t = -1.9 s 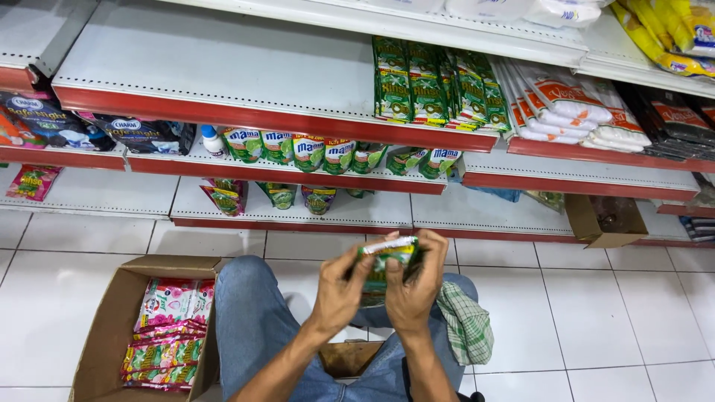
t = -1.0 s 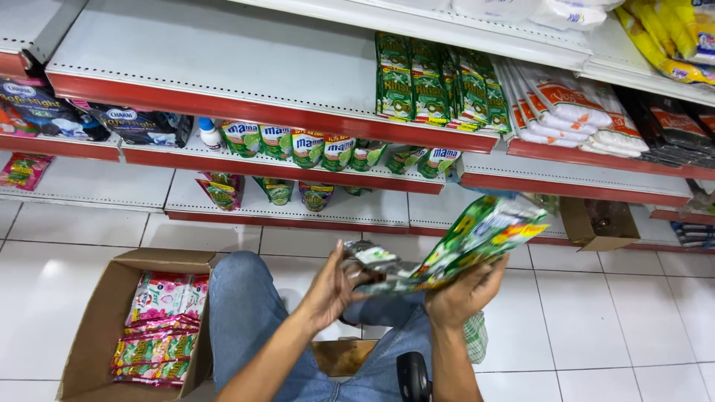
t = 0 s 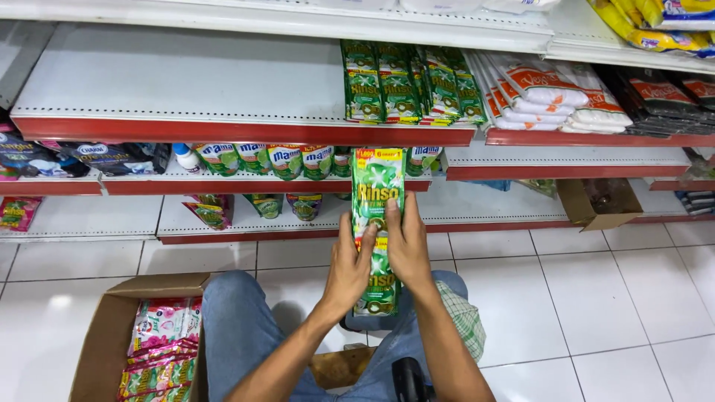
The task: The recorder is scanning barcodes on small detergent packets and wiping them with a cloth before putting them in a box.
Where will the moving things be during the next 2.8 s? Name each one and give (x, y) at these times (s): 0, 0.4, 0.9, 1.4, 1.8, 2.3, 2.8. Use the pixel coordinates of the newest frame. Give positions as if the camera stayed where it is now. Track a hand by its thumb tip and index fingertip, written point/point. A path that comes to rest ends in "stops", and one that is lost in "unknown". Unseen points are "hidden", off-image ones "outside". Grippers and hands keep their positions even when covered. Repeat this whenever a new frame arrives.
green Rinso detergent sachet strip: (378, 227) (373, 142) (393, 98) (396, 99) stops
green checked cloth: (463, 320) (463, 320) (436, 302) (438, 298) (439, 298) (438, 296) (436, 293)
left hand: (374, 228)/(368, 218) (369, 121)/(358, 111) (391, 56)/(378, 53) (391, 64)/(374, 56) (391, 68)/(381, 48) (363, 58)/(347, 31) (356, 70)/(345, 54)
right hand: (395, 202)/(392, 202) (437, 243)/(439, 233) (423, 292)/(426, 274) (423, 288)/(428, 275) stops

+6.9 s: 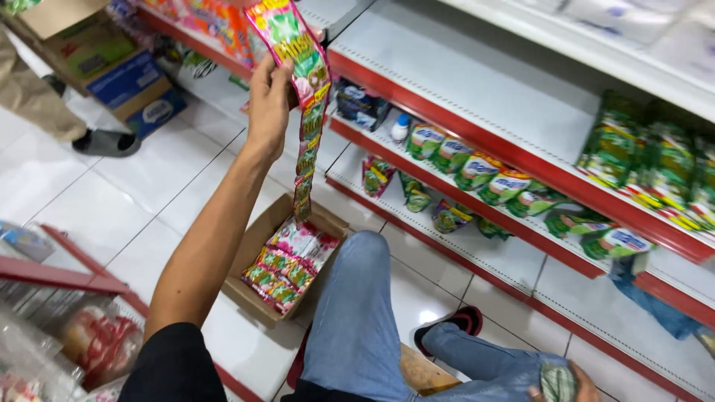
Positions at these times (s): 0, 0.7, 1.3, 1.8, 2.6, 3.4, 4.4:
pink Rinso detergent sachet strip: (306, 95) (467, 252) (472, 313) (481, 274) (478, 296) (482, 320) (489, 305)
green checked cloth: (556, 382) (601, 384) (502, 272) (494, 332) (527, 321) (518, 357) (475, 359)
left hand: (287, 65)/(297, 60) (455, 244)/(468, 230) (471, 288)/(490, 270) (459, 275)/(476, 250) (461, 283)/(476, 257) (451, 260)/(492, 286) (436, 246)/(490, 277)
right hand: (537, 391)/(576, 368) (602, 373)/(619, 346) (493, 306)/(500, 258) (500, 356)/(484, 315) (526, 342)/(528, 298) (517, 345)/(514, 311) (498, 380)/(463, 345)

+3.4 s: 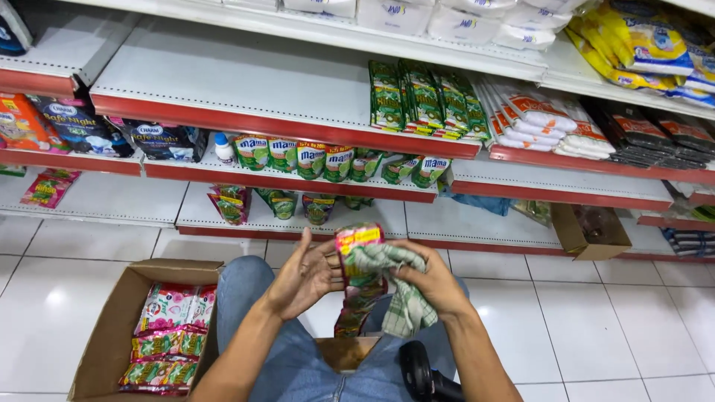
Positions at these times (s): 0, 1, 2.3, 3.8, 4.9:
pink Rinso detergent sachet strip: (357, 268) (356, 253) (357, 250) (355, 268) (353, 257)
green checked cloth: (397, 285) (361, 303) (392, 332) (381, 251) (381, 336)
left hand: (308, 228)/(356, 236) (288, 221)/(353, 230) (280, 204)/(351, 214) (292, 221)/(356, 237) (285, 215)/(350, 221)
right hand: (392, 276)/(383, 249) (387, 312)/(345, 296) (394, 326)/(377, 289) (393, 274)/(368, 243) (387, 328)/(373, 281)

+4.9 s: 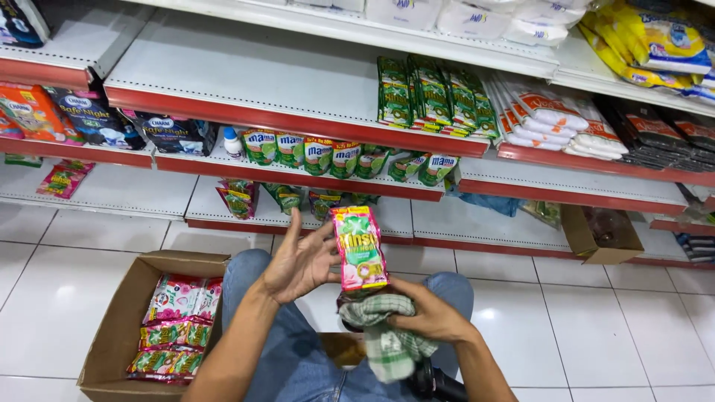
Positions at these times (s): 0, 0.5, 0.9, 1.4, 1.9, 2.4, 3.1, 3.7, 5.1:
pink Rinso detergent sachet strip: (360, 251) (361, 273) (360, 273) (359, 262) (355, 256) (344, 246) (337, 278) (340, 252) (329, 258)
green checked cloth: (387, 332) (393, 302) (368, 257) (390, 253) (387, 283) (398, 316) (376, 284) (334, 299) (373, 307)
left hand: (292, 208)/(357, 216) (312, 237)/(365, 246) (309, 231)/(368, 242) (297, 222)/(357, 229) (293, 221)/(357, 231) (277, 211)/(340, 211) (318, 245)/(346, 251) (294, 228)/(344, 239) (311, 237)/(325, 234)
right hand: (392, 323)/(380, 276) (394, 285)/(395, 239) (366, 286)/(359, 244) (386, 286)/(371, 248) (388, 306)/(368, 276) (393, 322)/(376, 285) (376, 291)/(363, 254) (358, 321)/(330, 289) (383, 332)/(361, 305)

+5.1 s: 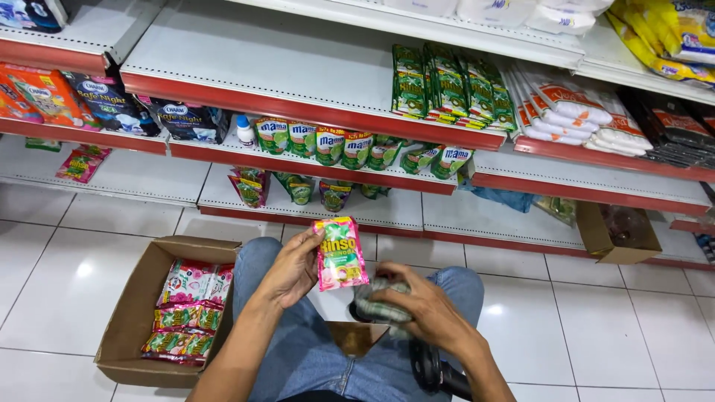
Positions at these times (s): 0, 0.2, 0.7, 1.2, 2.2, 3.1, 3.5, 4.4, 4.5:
pink Rinso detergent sachet strip: (340, 254) (349, 264) (359, 274) (358, 285) (359, 259) (352, 238) (371, 263) (364, 258) (363, 256)
green checked cloth: (382, 304) (381, 302) (393, 286) (369, 250) (387, 242) (390, 310) (406, 266) (388, 232) (375, 243)
left hand: (322, 232)/(336, 229) (329, 240)/(344, 247) (352, 259)/(361, 258) (344, 256)/(366, 249) (340, 219)/(366, 196) (317, 200)/(357, 197) (323, 232)/(378, 233) (311, 224)/(364, 225) (309, 221)/(367, 224)
right hand: (391, 329)/(370, 302) (394, 312)/(373, 285) (392, 296)/(374, 261) (377, 275)/(359, 251) (378, 279)/(375, 240) (394, 308)/(378, 272) (410, 260)/(413, 215) (388, 266)/(380, 220) (380, 272)/(371, 234)

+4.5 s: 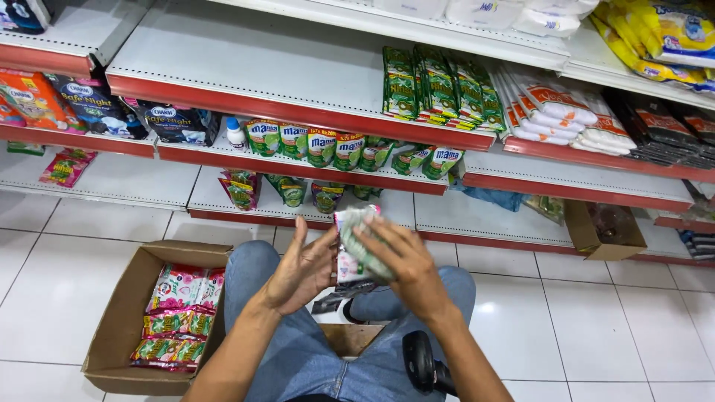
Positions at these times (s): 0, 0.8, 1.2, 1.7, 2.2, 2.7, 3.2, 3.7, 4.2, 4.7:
pink Rinso detergent sachet strip: (352, 255) (356, 250) (359, 260) (343, 242) (337, 243) (351, 245) (363, 271) (342, 248) (343, 256) (334, 243)
green checked cloth: (364, 241) (393, 299) (399, 242) (347, 306) (368, 278) (386, 307) (412, 251) (348, 304) (360, 259) (389, 309)
left hand: (296, 220)/(356, 221) (302, 223)/(351, 236) (312, 232)/(361, 239) (285, 220)/(344, 223) (274, 209)/(344, 215) (289, 211)/(346, 222) (310, 237)/(368, 249) (280, 222)/(346, 224) (281, 223)/(351, 229) (268, 209)/(335, 211)
right hand: (370, 270)/(360, 232) (392, 296)/(380, 265) (393, 252)/(402, 211) (370, 311)/(340, 292) (376, 300)/(360, 262) (387, 308)/(371, 274) (410, 257)/(414, 204) (367, 311)/(336, 295) (370, 281)/(352, 247) (394, 300)/(372, 251)

